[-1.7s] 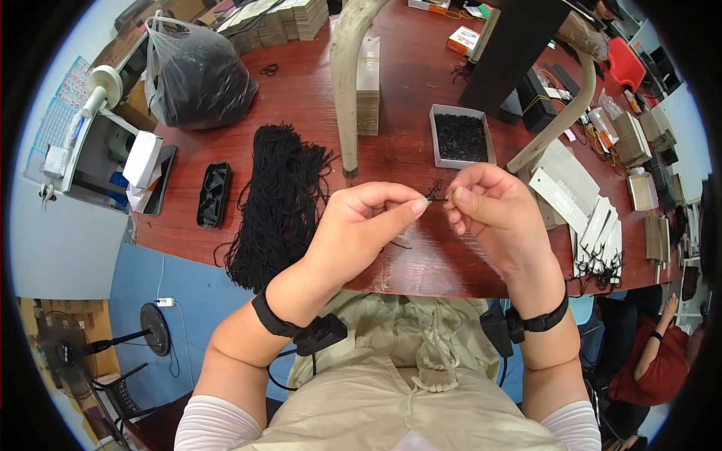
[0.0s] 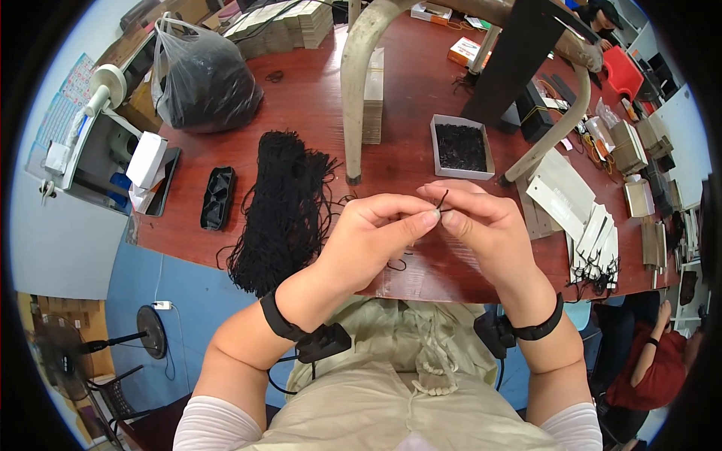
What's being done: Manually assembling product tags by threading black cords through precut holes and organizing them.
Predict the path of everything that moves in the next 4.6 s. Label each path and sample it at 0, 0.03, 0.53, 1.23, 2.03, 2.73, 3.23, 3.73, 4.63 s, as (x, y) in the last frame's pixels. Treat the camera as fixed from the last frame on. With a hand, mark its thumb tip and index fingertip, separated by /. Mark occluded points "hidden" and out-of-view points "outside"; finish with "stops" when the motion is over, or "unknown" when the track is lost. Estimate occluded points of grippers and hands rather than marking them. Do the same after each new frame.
black cord: (440, 205) (440, 206) (450, 237) (452, 226) (447, 209) (450, 213) stops
left hand: (426, 221)/(434, 214) (426, 221)/(435, 214) (437, 237)/(445, 233) (428, 199)/(428, 180) (429, 222)/(430, 214) (433, 233)/(435, 225) (427, 222)/(428, 213) (427, 222)/(442, 227) (425, 221)/(433, 226)
right hand: (443, 221)/(433, 191) (442, 220)/(432, 190) (457, 236)/(454, 225) (443, 249)/(445, 235) (447, 219)/(451, 217) (458, 216)/(467, 217) (457, 226)/(471, 223) (460, 233)/(471, 226) (456, 227)/(467, 220)

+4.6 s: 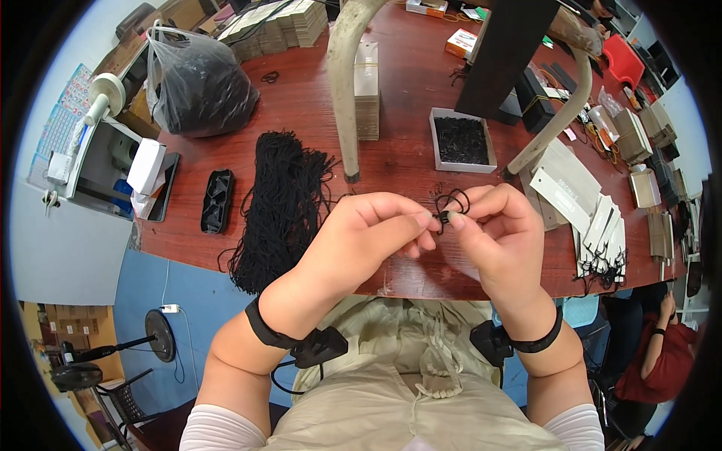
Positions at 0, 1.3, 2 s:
black cord: (446, 213) (425, 234) (421, 218)
left hand: (422, 219)/(431, 223) (414, 229)/(416, 232) (408, 219)/(408, 214)
right hand: (454, 224)/(465, 216) (439, 254)/(434, 232) (446, 226)/(450, 188)

